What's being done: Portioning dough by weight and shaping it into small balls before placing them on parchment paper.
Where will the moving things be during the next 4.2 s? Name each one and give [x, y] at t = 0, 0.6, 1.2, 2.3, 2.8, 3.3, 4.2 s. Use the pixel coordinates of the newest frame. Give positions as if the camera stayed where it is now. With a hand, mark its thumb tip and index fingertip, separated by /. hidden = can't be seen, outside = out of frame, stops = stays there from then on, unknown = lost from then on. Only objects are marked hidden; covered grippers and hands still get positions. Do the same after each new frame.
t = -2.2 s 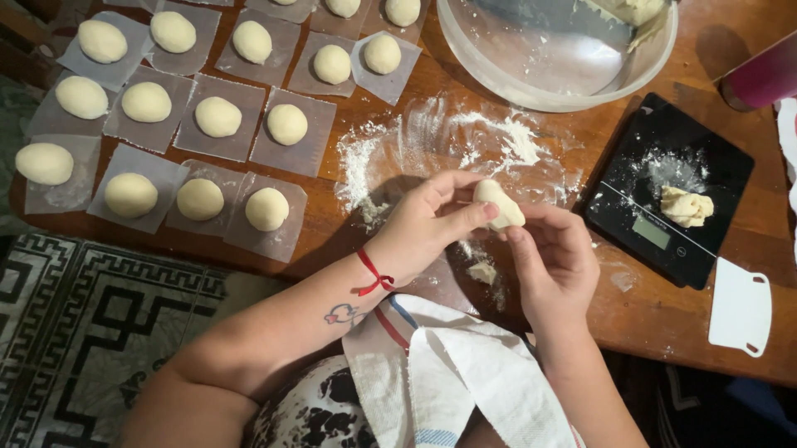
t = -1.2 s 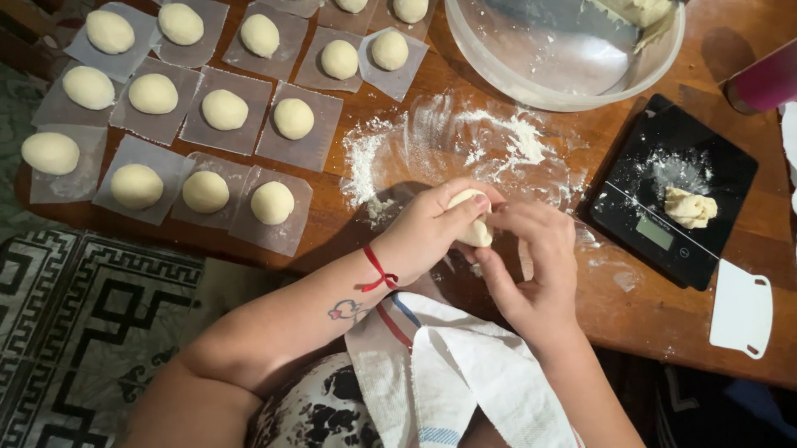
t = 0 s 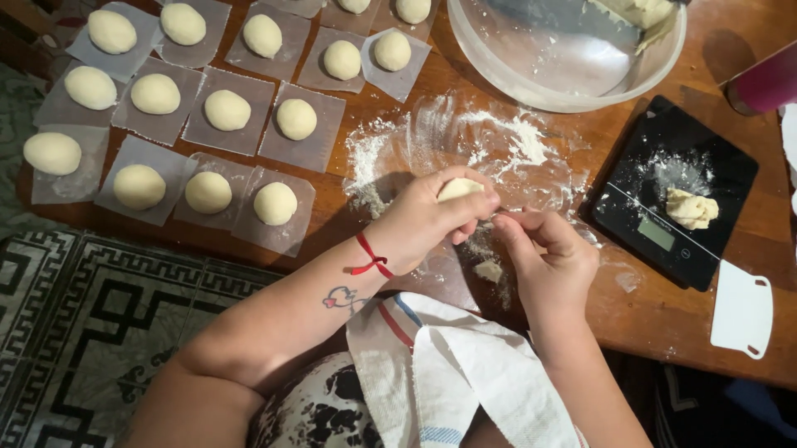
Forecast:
small dough ball: [461, 195] [462, 202] [481, 202] [525, 233] hidden hidden hidden
left hand: [492, 200]/[493, 199] [486, 169]/[502, 198] [503, 170]/[526, 194] [463, 242]/[493, 147] [427, 243]/[426, 178] [430, 251]/[431, 187] [436, 244]/[435, 193]
right hand: [500, 222]/[507, 222] [492, 213]/[499, 232] [510, 205]/[488, 200] [531, 256]/[519, 219] [486, 225]/[488, 186] [472, 214]/[479, 167] [489, 251]/[493, 207]

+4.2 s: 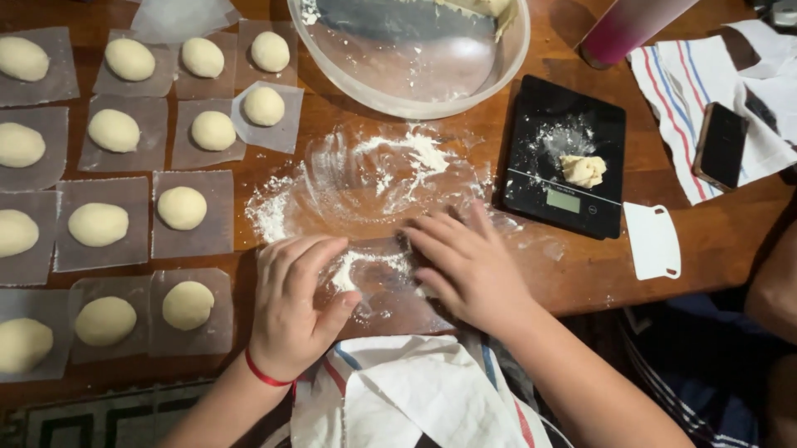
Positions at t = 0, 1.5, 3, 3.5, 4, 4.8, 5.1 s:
small dough ball: hidden [416, 221] [416, 259] [435, 258] [411, 253] outside outside
small dough ball: [583, 171] [583, 171] [583, 171] [583, 171] [592, 167] [459, 169] [463, 175]
left hand: [354, 296]/[339, 243] [337, 294]/[332, 238] [367, 272]/[352, 232] [429, 267]/[443, 243] [409, 264]/[421, 237] outside outside
right hand: [416, 274]/[406, 230] [428, 219]/[413, 185] [497, 246]/[500, 200] [624, 201]/[634, 172] [583, 182]/[593, 156] [459, 196]/[462, 163] [470, 192]/[471, 164]

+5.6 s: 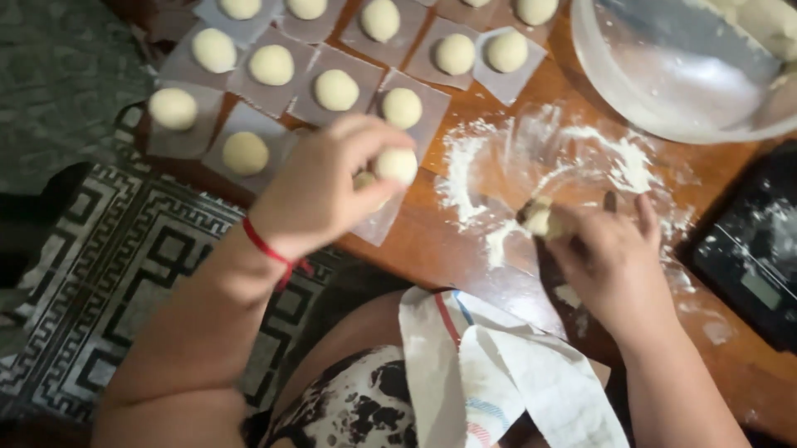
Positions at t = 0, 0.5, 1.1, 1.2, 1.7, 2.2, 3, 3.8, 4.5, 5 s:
small dough ball: [395, 165] [433, 227] stops
small dough ball: [540, 219] [541, 180] [610, 254] [624, 262] [634, 253] [641, 248] [630, 244] [636, 254] [641, 253] [638, 246]
left hand: [400, 182]/[408, 153] [430, 254]/[444, 222] [597, 288]/[638, 221] [620, 281]/[641, 234] [637, 257]/[650, 212] [639, 237]/[613, 179] [631, 230]/[653, 207] [644, 258]/[637, 240] [651, 231]/[607, 219] [639, 233]/[640, 214]
right hand: [559, 245]/[557, 218] [546, 194]/[539, 194] [635, 256]/[637, 231] [643, 259]/[631, 240] [645, 263]/[642, 250] [644, 268]/[671, 241] [596, 272]/[658, 243] [662, 260]/[665, 243] [646, 264]/[674, 258] [630, 266]/[648, 252]

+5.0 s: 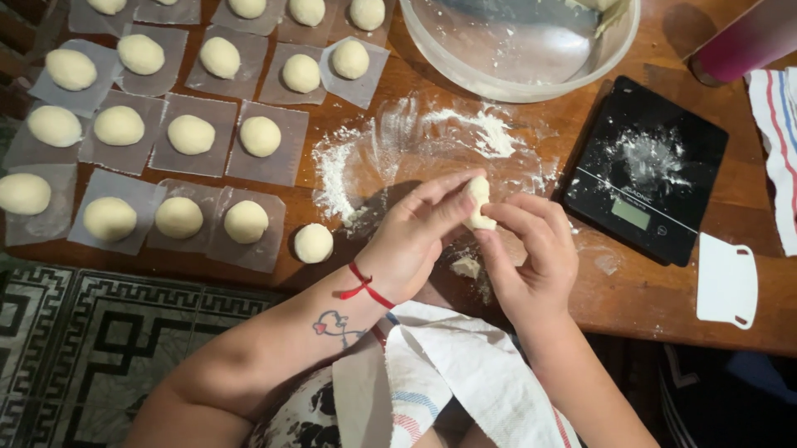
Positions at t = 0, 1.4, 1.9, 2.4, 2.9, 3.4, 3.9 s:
small dough ball: [479, 204] [486, 199] [455, 214] [449, 215] [453, 228] [443, 222] [436, 216]
left hand: [471, 192]/[483, 174] [468, 198]/[465, 177] [458, 201]/[481, 184] [454, 193]/[472, 191] [455, 199]/[470, 203] [454, 189]/[471, 200] [438, 173]/[461, 210]
right hand: [480, 224]/[489, 207] [493, 224]/[510, 191] [437, 262]/[474, 212] [445, 247]/[477, 206] [446, 242]/[472, 209] [454, 237]/[473, 214] [465, 228]/[490, 202]

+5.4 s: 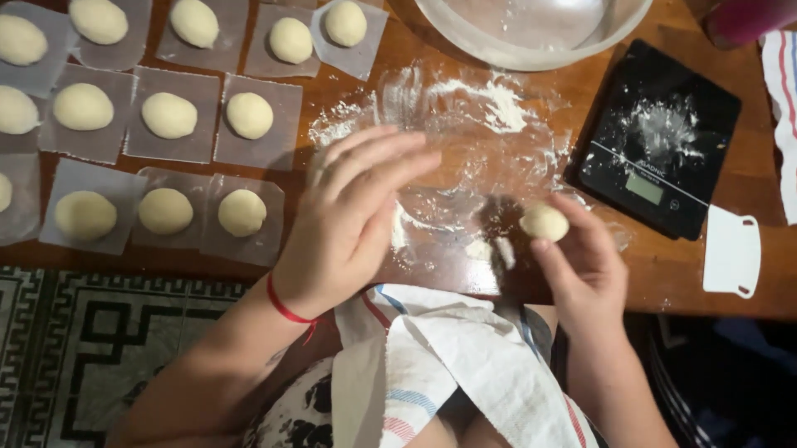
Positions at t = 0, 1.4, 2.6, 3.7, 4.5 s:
small dough ball: [544, 221] hidden hidden [471, 198] hidden
left hand: [388, 184]/[426, 154] [379, 199]/[367, 153] [364, 217]/[363, 182] [356, 204]/[372, 191] [353, 208]/[368, 189]
right hand: [535, 245]/[553, 204] [461, 227]/[453, 185] [385, 242]/[372, 193] [489, 208]/[483, 175] [373, 192]/[365, 139]

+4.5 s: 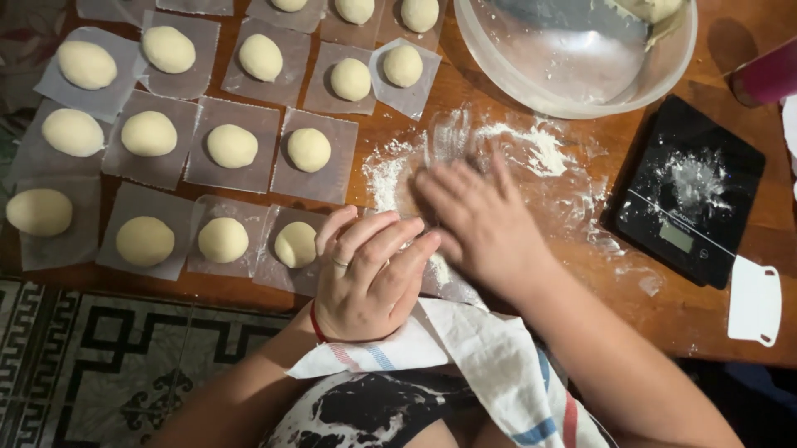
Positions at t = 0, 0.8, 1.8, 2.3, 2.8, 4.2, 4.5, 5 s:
small dough ball: hidden hidden [493, 220] [501, 228] [501, 228] [735, 187] [713, 184] [713, 184]
left hand: [418, 254]/[435, 238] [423, 261]/[436, 240] [510, 359]/[489, 347] [524, 428]/[526, 425] [546, 407]/[547, 416] [548, 385]/[548, 403] [550, 376]/[543, 394] [558, 372]/[555, 393]
right hand: [424, 233]/[416, 179] [451, 238]/[448, 190] [513, 246]/[487, 225] [659, 274]/[644, 257] [708, 289]/[702, 255] [720, 194]/[726, 172] [781, 200]/[785, 174] outside

